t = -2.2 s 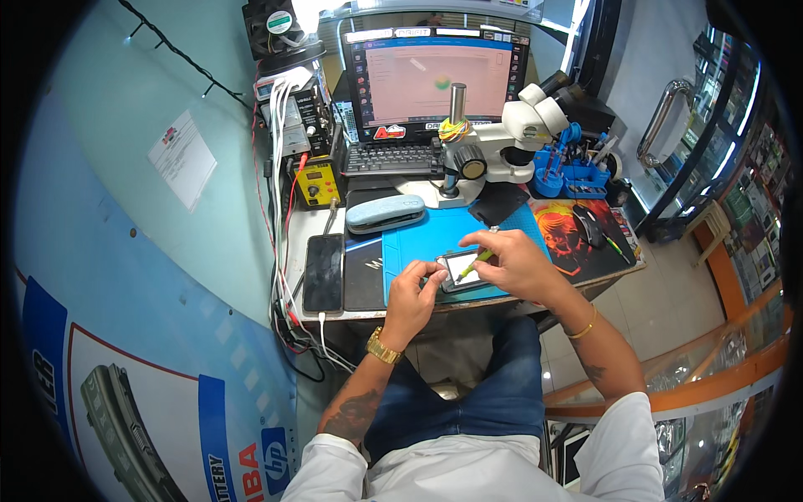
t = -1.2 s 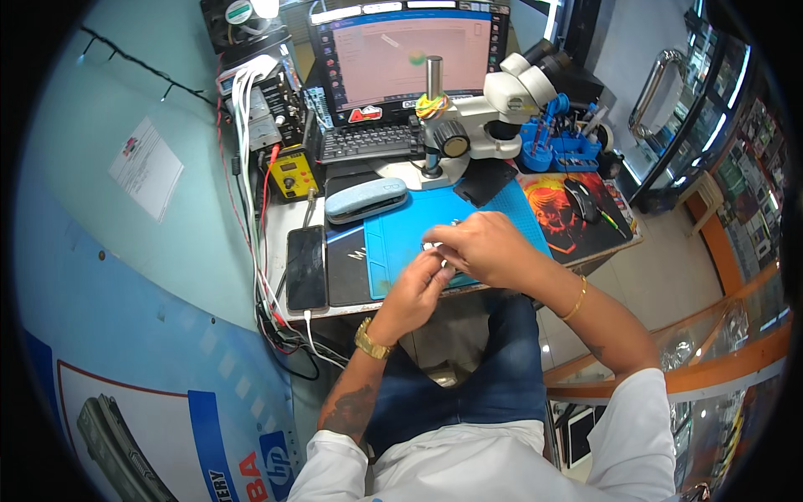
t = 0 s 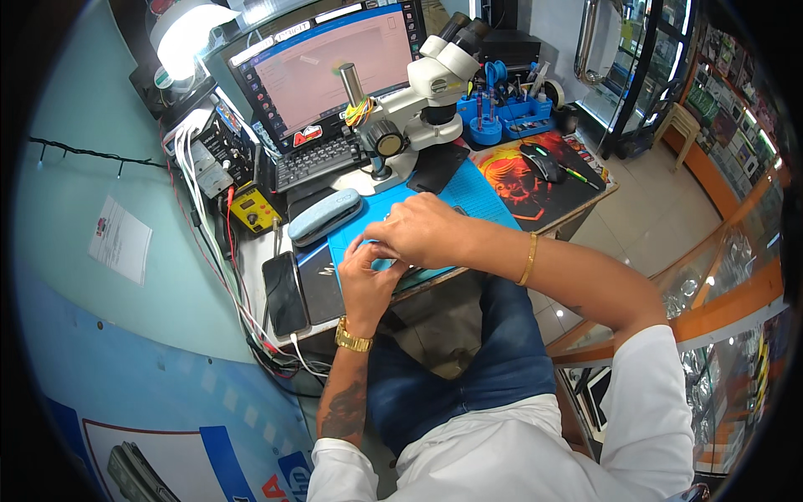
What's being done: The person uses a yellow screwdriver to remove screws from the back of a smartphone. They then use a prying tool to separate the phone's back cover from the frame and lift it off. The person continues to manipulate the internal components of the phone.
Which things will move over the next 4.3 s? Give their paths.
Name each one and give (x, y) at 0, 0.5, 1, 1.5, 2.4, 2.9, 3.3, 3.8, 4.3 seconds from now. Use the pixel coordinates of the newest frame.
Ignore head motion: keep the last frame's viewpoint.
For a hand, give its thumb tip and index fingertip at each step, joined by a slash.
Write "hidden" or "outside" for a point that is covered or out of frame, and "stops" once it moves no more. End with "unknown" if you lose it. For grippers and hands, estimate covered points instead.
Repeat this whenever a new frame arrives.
left hand: (402, 255)/(394, 251) (405, 274)/(395, 263) (410, 276)/(401, 272) (411, 276)/(401, 272) (383, 253)/(387, 242) (396, 258)/(402, 241) (405, 255)/(408, 249) (396, 254)/(400, 249) (392, 253)/(385, 245)
right hand: (392, 255)/(373, 235) (388, 255)/(376, 238) (397, 255)/(388, 240) (399, 257)/(386, 239) (405, 243)/(392, 225) (398, 250)/(385, 230) (388, 255)/(368, 236) (389, 254)/(367, 233) (386, 250)/(374, 232)

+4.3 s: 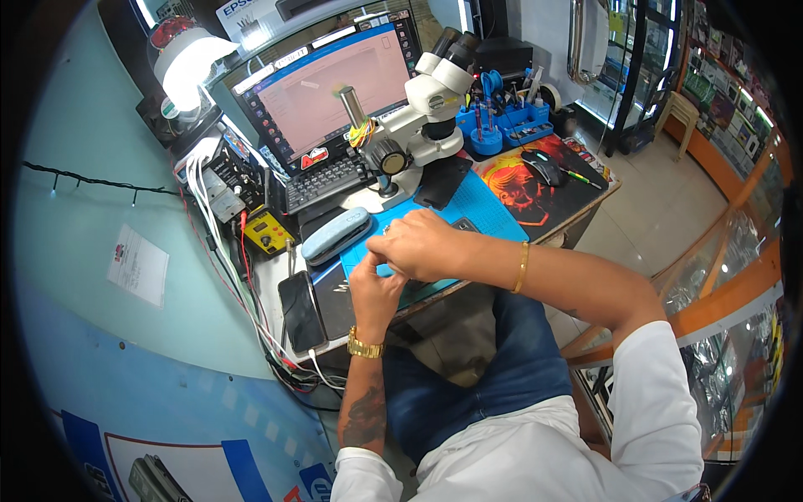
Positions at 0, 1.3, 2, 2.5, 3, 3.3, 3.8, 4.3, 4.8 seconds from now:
yellow screwdriver: hidden (425, 242) (411, 253) (413, 247) hidden hidden hidden hidden hidden
left hand: (402, 268)/(395, 260) (416, 276)/(409, 276) (396, 268)/(400, 256) (398, 273)/(400, 255) (406, 258)/(411, 256) (406, 250)/(403, 249) (411, 257)/(407, 252) (416, 254)/(401, 242) (410, 271)/(405, 264)
right hand: (396, 266)/(384, 248) (425, 238)/(412, 227) (411, 246)/(397, 232) (410, 241)/(400, 228) (399, 262)/(378, 243) (382, 258)/(369, 240) (386, 252)/(378, 235) (394, 247)/(377, 237) (398, 247)/(386, 234)

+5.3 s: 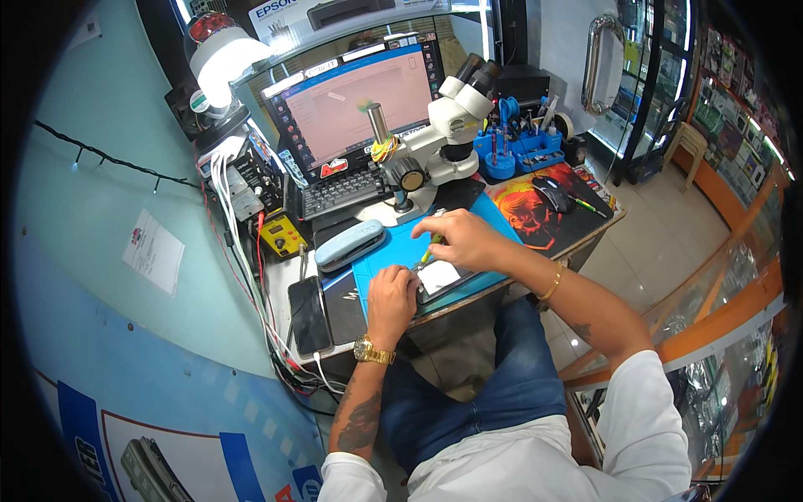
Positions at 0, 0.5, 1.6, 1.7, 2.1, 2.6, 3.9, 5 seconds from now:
dark smartphone with exposed white battery: (445, 275) (442, 272) (435, 286) (433, 287) (435, 287) (435, 289) (435, 287) (426, 298)
yellow screwdriver: (430, 247) (452, 237) (539, 225) stops
green-handled prying blade: (587, 205) (587, 205) hidden hidden hidden hidden hidden (469, 266)
left hand: (417, 279)/(410, 276) (415, 276)/(405, 263) (422, 320)/(403, 280) (422, 322)/(405, 282) (438, 313)/(419, 281) (442, 313)/(421, 280) (439, 312)/(420, 278) (412, 327)/(412, 288)
right hand: (433, 248)/(417, 234) (457, 237)/(449, 223) (592, 196)/(589, 193) (594, 192)/(591, 182) (455, 294)/(438, 282) (456, 287)/(439, 278) (449, 288)/(440, 277) (488, 276)/(486, 266)

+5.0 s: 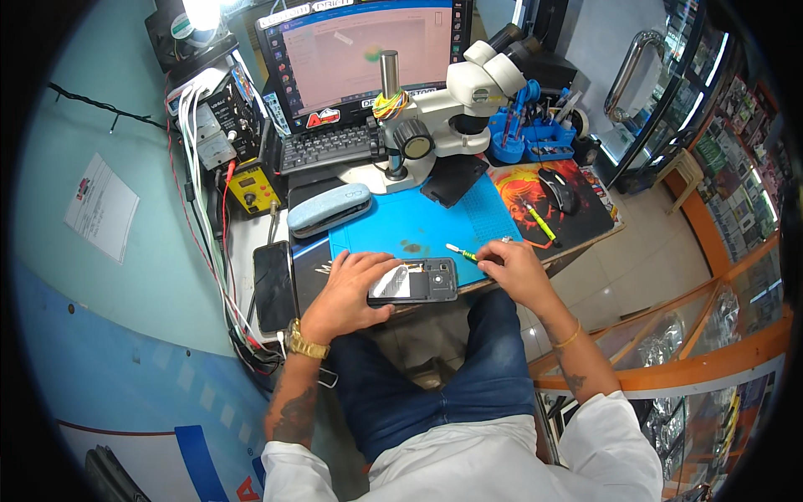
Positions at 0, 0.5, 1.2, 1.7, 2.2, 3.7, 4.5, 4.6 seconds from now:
green-handled prying blade: (465, 254) (447, 252) hidden hidden hidden hidden hidden hidden
left hand: (392, 311)/(397, 267) (434, 309)/(419, 271) (433, 306)/(419, 275) unknown
right hand: (481, 265)/(479, 254) (461, 256)/(447, 242) (441, 268)/(433, 264) (441, 271)/(431, 265) (441, 277)/(429, 268) (439, 270)/(422, 263) (434, 275)/(419, 265) (434, 274)/(419, 264)

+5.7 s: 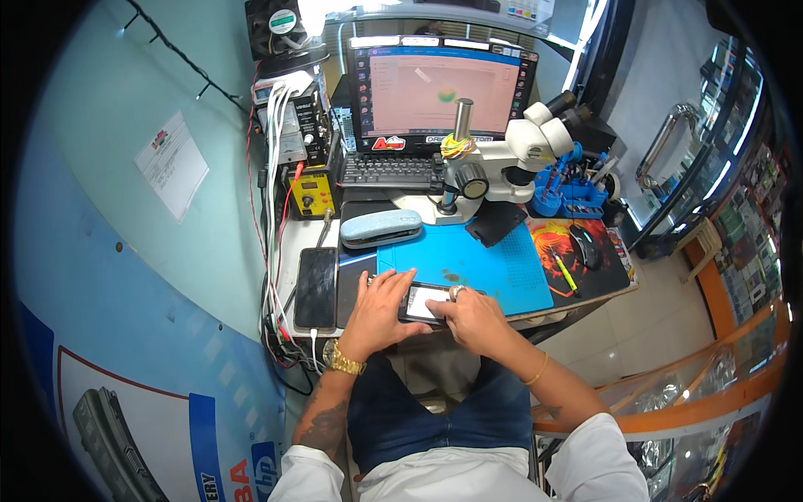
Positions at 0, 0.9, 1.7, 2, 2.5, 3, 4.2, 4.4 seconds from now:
dark smartphone with exposed white battery: (434, 304) (442, 303) (423, 279) (414, 289) (405, 282) (417, 286) (411, 292) (412, 293)
green-handled prying blade: hidden hidden hidden hidden (505, 310) (490, 304) (470, 342) (475, 326)
left hand: (428, 333)/(412, 269) (431, 327)/(414, 284) (417, 281)/(393, 257) (403, 267)/(406, 272) (403, 265)/(388, 256) (422, 273)/(399, 256) (421, 280)/(392, 267) (421, 281)/(394, 267)
right hand: (447, 316)/(433, 304) (445, 334)/(440, 309) (435, 299)/(435, 283) (489, 293)/(482, 273) (513, 296)/(503, 277) (470, 308)/(463, 303) (456, 329)/(461, 323) (459, 325)/(462, 315)

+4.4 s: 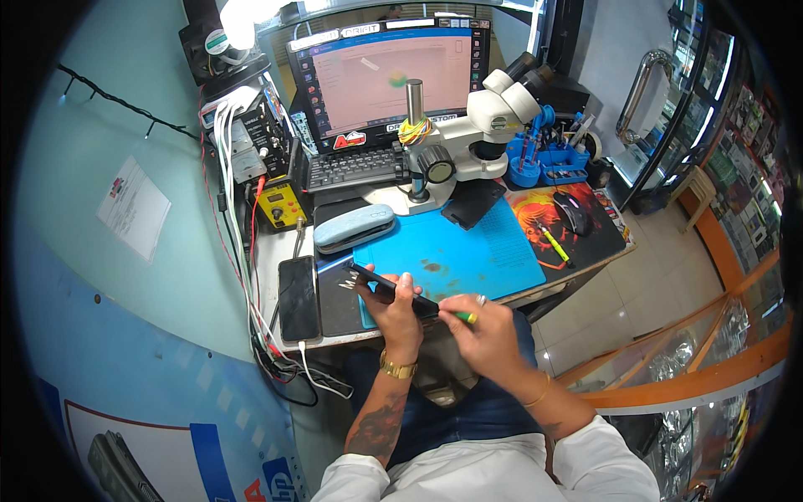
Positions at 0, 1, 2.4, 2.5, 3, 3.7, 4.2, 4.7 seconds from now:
dark smartphone with exposed white battery: (395, 290) (408, 244) (412, 249) (412, 250) (409, 253) (372, 303) (386, 289) (381, 298)
green-handled prying blade: (462, 316) (453, 289) (449, 269) (449, 269) (463, 260) (447, 218) (485, 281) (472, 296)
small SIM card tray: hidden hidden hidden hidden (448, 281) (433, 232) stops
left hand: (401, 277)/(372, 266) (442, 248)/(385, 232) (438, 247)/(381, 235) (439, 248)/(384, 237) (438, 250)/(384, 239) (347, 278)/(354, 270) (371, 278)/(327, 272) (364, 284)/(334, 278)
right hand: (445, 317)/(447, 307) (442, 292)/(443, 271) (440, 282)/(438, 278) (441, 282)/(439, 278) (458, 276)/(449, 274) (440, 221)/(443, 217) (470, 280)/(461, 278) (450, 302)/(445, 295)

